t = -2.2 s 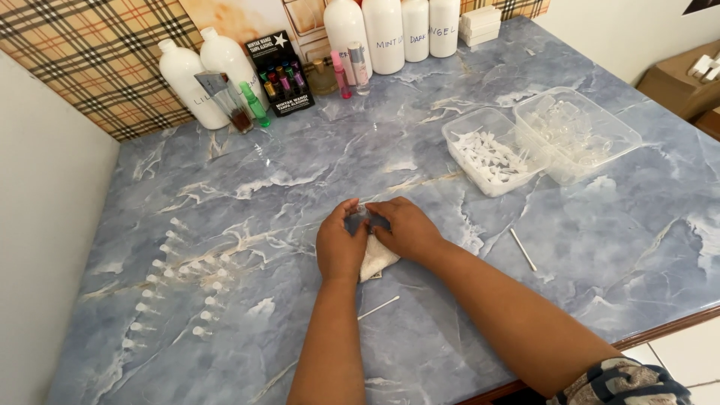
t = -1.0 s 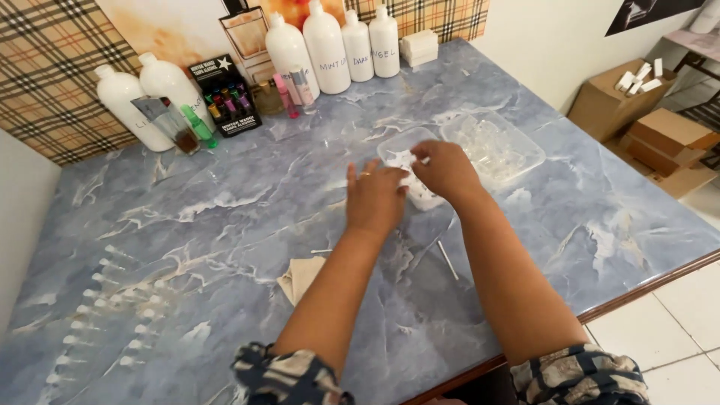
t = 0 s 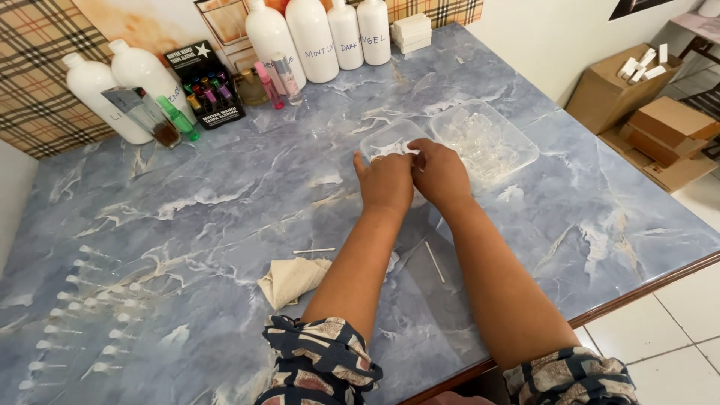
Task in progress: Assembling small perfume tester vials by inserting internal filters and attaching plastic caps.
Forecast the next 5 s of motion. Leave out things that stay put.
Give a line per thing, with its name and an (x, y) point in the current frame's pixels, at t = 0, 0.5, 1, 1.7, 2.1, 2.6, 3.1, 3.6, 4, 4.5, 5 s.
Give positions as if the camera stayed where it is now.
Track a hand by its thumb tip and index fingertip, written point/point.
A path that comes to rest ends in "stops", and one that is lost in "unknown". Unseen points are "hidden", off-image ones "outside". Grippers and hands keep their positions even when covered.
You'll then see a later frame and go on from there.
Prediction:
white plastic cap with stem: (413, 153) (372, 162) (301, 216) (293, 235) (292, 238) (295, 241) (265, 237) (266, 239) (268, 240) (266, 239) (249, 236)
white cotton swab: (315, 250) (315, 250) (315, 250) (315, 250) (315, 250) (315, 249) (315, 248) (293, 240) (295, 238) (292, 238) (316, 242)
left hand: (401, 174)/(411, 171) (372, 170)/(374, 159) (295, 226)/(292, 211) (283, 243)/(281, 228) (286, 242)/(285, 229) (298, 244)/(293, 234) (268, 239)/(270, 230) (266, 238)/(271, 233) (271, 239)/(274, 235) (272, 238)/(275, 236) (252, 239)/(255, 232)
right hand: (415, 164)/(411, 149) (380, 165)/(375, 149) (312, 214)/(302, 194) (305, 233)/(305, 208) (306, 234)/(301, 211) (300, 240)/(294, 214) (330, 244)/(333, 240) (309, 238)/(313, 239) (306, 239)/(307, 235) (305, 238)/(306, 238) (326, 244)/(325, 237)

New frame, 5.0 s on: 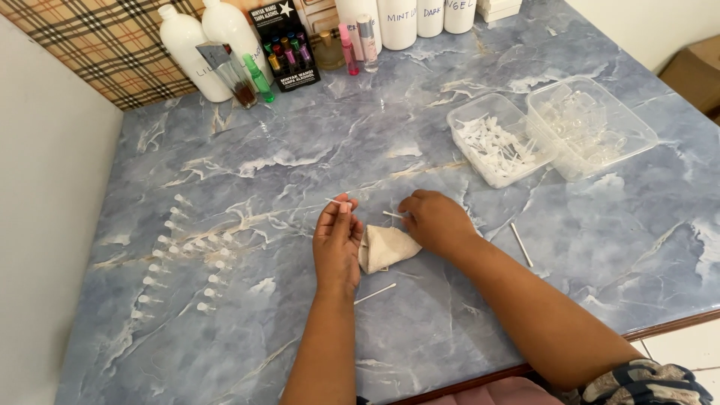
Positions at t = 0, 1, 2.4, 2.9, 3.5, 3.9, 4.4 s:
cream cloth: (386, 247) (384, 230) (386, 222) (390, 219) (395, 214) (393, 217) (389, 221)
left hand: (345, 205)/(345, 198) (380, 211)/(373, 194) (378, 210)/(382, 209) (384, 213)/(383, 207) (388, 216)/(384, 207) stops
right hand: (406, 217)/(405, 210) (382, 215)/(381, 205) (391, 215)/(402, 179) (394, 212)/(406, 171) (399, 206)/(412, 166) (396, 209)/(410, 167) (392, 212)/(404, 173)

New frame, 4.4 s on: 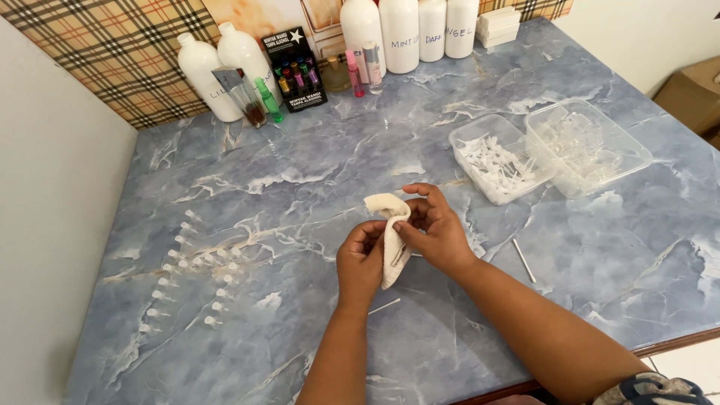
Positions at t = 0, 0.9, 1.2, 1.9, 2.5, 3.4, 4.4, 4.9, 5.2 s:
cream cloth: (393, 236) (390, 241) (389, 244) (387, 240) (389, 249) (395, 282) stops
white plastic cap with stem: hidden hidden hidden hidden (361, 223) (384, 218) (393, 216) (395, 216) (391, 210)
left hand: (392, 232)/(392, 223) (386, 231)/(387, 225) (385, 230)/(388, 224) (373, 225)/(376, 224) (349, 222)/(351, 218) (367, 223)/(365, 215) (386, 232)/(383, 212) stops
right hand: (395, 227)/(407, 190) (388, 232)/(388, 206) (387, 230)/(385, 208) (388, 231)/(387, 212) (393, 241)/(392, 226) (394, 222)/(392, 212) (402, 221)/(397, 212) (406, 221)/(400, 211) (400, 216)/(390, 209)

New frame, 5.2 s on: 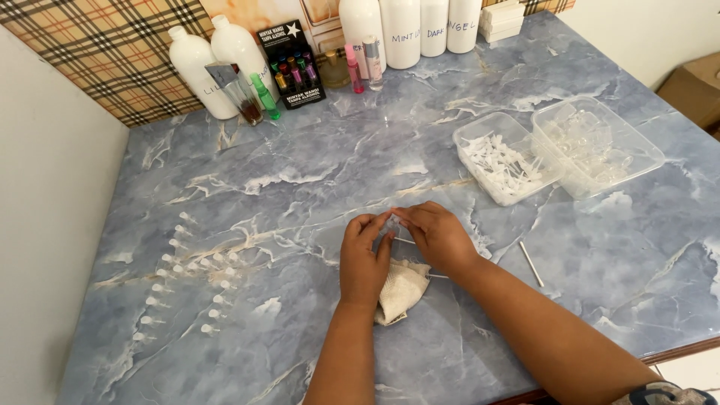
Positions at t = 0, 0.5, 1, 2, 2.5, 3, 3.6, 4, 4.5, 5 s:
left hand: (391, 233)/(390, 212) (396, 234)/(394, 211) (398, 235)/(395, 214) (384, 231)/(380, 209) (391, 232)/(383, 210) (387, 226)/(398, 216) (384, 228)/(390, 214) (382, 229)/(369, 213) stops
right hand: (404, 220)/(394, 213) (403, 216)/(397, 209) (397, 219)/(394, 213) (395, 234)/(396, 192) (409, 214)/(403, 194) (396, 229)/(397, 193) (388, 237)/(394, 195) (394, 229)/(396, 203) (399, 224)/(398, 213) (402, 222)/(399, 215)

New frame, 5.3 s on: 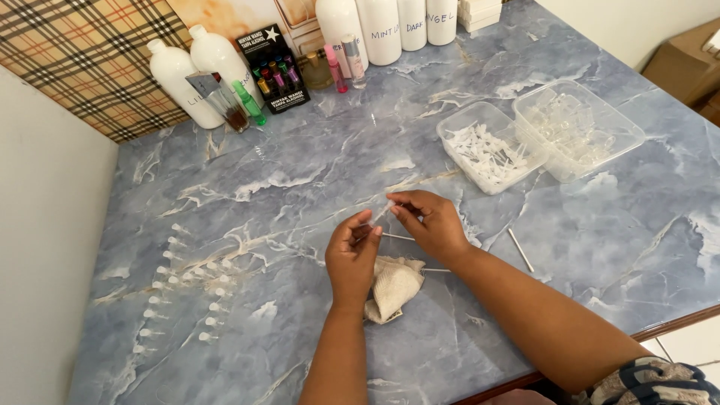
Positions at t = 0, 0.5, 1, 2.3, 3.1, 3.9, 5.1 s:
white plastic cap with stem: (389, 204) (379, 203) (380, 207) (390, 222) (391, 200) (390, 198) (376, 205)
left hand: (378, 229)/(366, 212) (381, 228)/(382, 211) (378, 228)/(369, 211) (382, 227)/(376, 211) (384, 229)/(373, 211) (382, 229)/(373, 214) (388, 229)/(368, 209)
right hand: (394, 207)/(389, 197) (385, 218)/(380, 194) (383, 222)/(378, 197) (379, 229)/(377, 200) (391, 213)/(396, 177) (386, 217)/(390, 187) (385, 222)/(384, 194)

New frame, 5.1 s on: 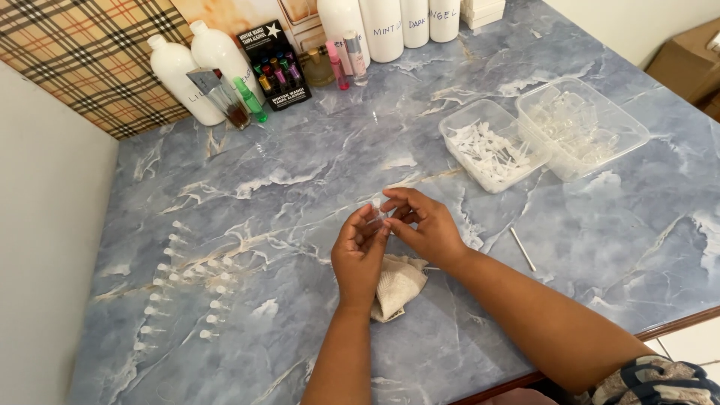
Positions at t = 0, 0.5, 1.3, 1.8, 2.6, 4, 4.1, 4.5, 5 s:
small clear vial: (379, 217) (382, 215) (371, 212) (375, 214) (381, 213) (381, 215) (381, 214) (371, 218) (302, 230)
white plastic cap with stem: (377, 204) (380, 203) (385, 204) (388, 207) (376, 201) (380, 203) (381, 202) (373, 205) (303, 218)
left hand: (389, 228)/(369, 207) (388, 229)/(374, 207) (370, 224)/(359, 210) (372, 226)/(361, 212) (387, 227)/(372, 207) (377, 224)/(370, 207) (377, 224)/(372, 207) (366, 228)/(360, 211) (300, 244)/(289, 224)
right hand: (386, 220)/(385, 192) (386, 218)/(385, 192) (387, 211)/(383, 194) (391, 212)/(386, 200) (386, 215)/(385, 198) (384, 217)/(384, 197) (384, 217)/(385, 199) (377, 220)/(378, 206) (307, 235)/(306, 219)

